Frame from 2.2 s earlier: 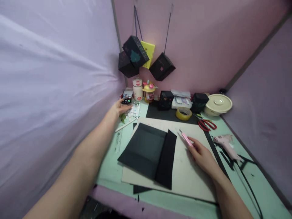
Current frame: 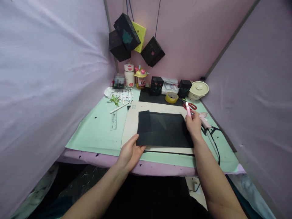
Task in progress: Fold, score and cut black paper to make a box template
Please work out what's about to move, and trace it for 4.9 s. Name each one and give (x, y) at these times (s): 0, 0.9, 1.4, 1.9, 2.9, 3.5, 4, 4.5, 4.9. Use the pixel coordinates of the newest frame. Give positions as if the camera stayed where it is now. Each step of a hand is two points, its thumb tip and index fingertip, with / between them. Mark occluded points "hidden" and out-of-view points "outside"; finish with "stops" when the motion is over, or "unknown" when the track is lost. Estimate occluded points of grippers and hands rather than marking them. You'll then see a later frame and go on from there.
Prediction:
black paper sheet: (163, 130) (160, 130) (152, 119) (167, 114) (163, 134) (162, 141) (163, 125) stops
pink utility knife: (188, 111) (185, 114) (185, 111) (184, 113) (182, 118) stops
left hand: (139, 135)/(142, 129) (136, 136)/(139, 129) (133, 110)/(137, 103) (154, 142)/(168, 135) (133, 164)/(150, 138) (139, 155)/(151, 141) (148, 130)/(145, 132) (162, 146)/(163, 134) (170, 163)/(165, 137)

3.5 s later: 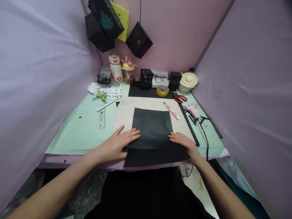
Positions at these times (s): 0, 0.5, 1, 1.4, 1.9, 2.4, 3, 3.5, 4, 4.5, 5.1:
black paper sheet: (153, 135) (154, 119) (153, 121) (152, 121) (151, 121) (147, 118) (145, 119) (145, 119) (148, 124) (150, 126) (150, 128)
pink utility knife: (172, 111) (172, 111) (172, 111) (172, 111) (172, 111) (172, 111) (178, 121) (177, 124) (181, 138) (180, 146) (181, 149)
left hand: (130, 152)/(142, 137) (138, 126)/(135, 128) (154, 140)/(155, 128) (162, 156)/(156, 131) (150, 152)/(140, 127) (155, 131)/(150, 115) (163, 130)/(157, 112) (161, 129)/(158, 113) (159, 136)/(165, 129) (159, 153)/(169, 138) unknown
right hand: (177, 143)/(169, 141) (172, 126)/(173, 129) (170, 124)/(174, 117) (153, 145)/(153, 130) (163, 148)/(169, 131) (175, 118)/(177, 112) (182, 125)/(182, 126) (181, 127)/(180, 128) (186, 141)/(179, 135) (187, 152)/(178, 144) (186, 156)/(177, 147)

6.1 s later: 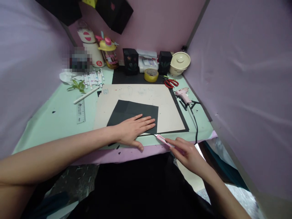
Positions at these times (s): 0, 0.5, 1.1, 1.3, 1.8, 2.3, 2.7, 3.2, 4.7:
black paper sheet: (134, 119) (132, 119) (130, 119) (131, 118) (130, 117) (127, 112) (128, 114) (128, 115) (129, 116)
pink utility knife: (164, 141) (161, 140) (160, 140) (161, 140) (167, 132) (151, 146) (151, 144) (152, 144) (144, 141)
right hand: (172, 146)/(163, 138) (169, 147)/(161, 138) (167, 146)/(160, 137) (168, 146)/(160, 137) (174, 141)/(169, 130) (156, 155)/(151, 141) (158, 154)/(152, 141) (158, 152)/(152, 138) (154, 152)/(146, 139)

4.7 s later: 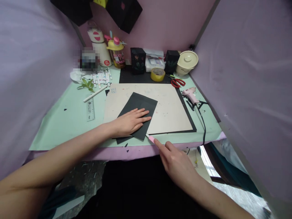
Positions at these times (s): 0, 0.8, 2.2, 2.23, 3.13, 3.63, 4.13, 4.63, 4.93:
black paper sheet: (137, 115) (138, 115) (138, 116) (138, 116) (133, 110) stops
pink utility knife: (152, 140) (152, 138) (153, 135) (153, 135) (165, 92) (164, 91) (165, 90) (166, 94) (166, 94)
left hand: (143, 124)/(151, 118) (142, 123)/(150, 119) (141, 125)/(149, 121) (141, 125)/(149, 121) (133, 122)/(144, 118) unknown
right hand: (163, 151)/(154, 138) (163, 151)/(154, 137) (165, 144)/(154, 134) (165, 144)/(154, 133) (169, 94)/(169, 92) (164, 94)/(167, 93) (162, 91)/(164, 87) (149, 92)/(148, 96) (148, 94)/(147, 94)

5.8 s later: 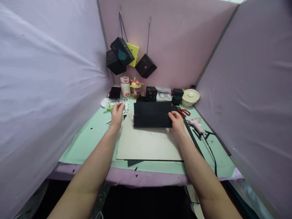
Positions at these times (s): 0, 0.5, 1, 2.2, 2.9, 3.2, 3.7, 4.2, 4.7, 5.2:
black paper sheet: (153, 114) (156, 110) (152, 117) (154, 120) (153, 118) (153, 115) (154, 115) (152, 124) (151, 98) (150, 125)
left hand: (123, 104)/(124, 103) (143, 118)/(142, 116) (139, 113)/(137, 114) (141, 113)/(136, 105) (143, 119)/(142, 111) (143, 118)/(142, 110) (142, 118)/(142, 111) (142, 115)/(142, 116) (142, 113)/(148, 110) (151, 154)/(148, 137)
right hand: (168, 112)/(170, 114) (176, 110)/(175, 111) (166, 116)/(169, 119) (170, 114)/(172, 112) (166, 120)/(166, 114) (164, 121)/(166, 111) (165, 119)/(165, 113) (166, 118)/(164, 119) (168, 116)/(164, 116) (153, 151)/(151, 137)

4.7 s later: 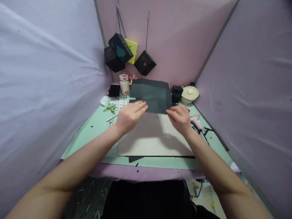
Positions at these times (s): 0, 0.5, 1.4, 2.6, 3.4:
black paper sheet: (151, 96) (149, 123) (147, 123) hidden (147, 124)
pink utility knife: hidden (174, 119) (174, 119) (173, 131) (174, 131)
left hand: (141, 111)/(148, 108) (151, 151)/(148, 134) (151, 157)/(148, 136) unknown
right hand: (168, 114)/(164, 114) (153, 148)/(152, 134) (167, 136)/(166, 131) (177, 133)/(174, 131) (177, 132)/(174, 130)

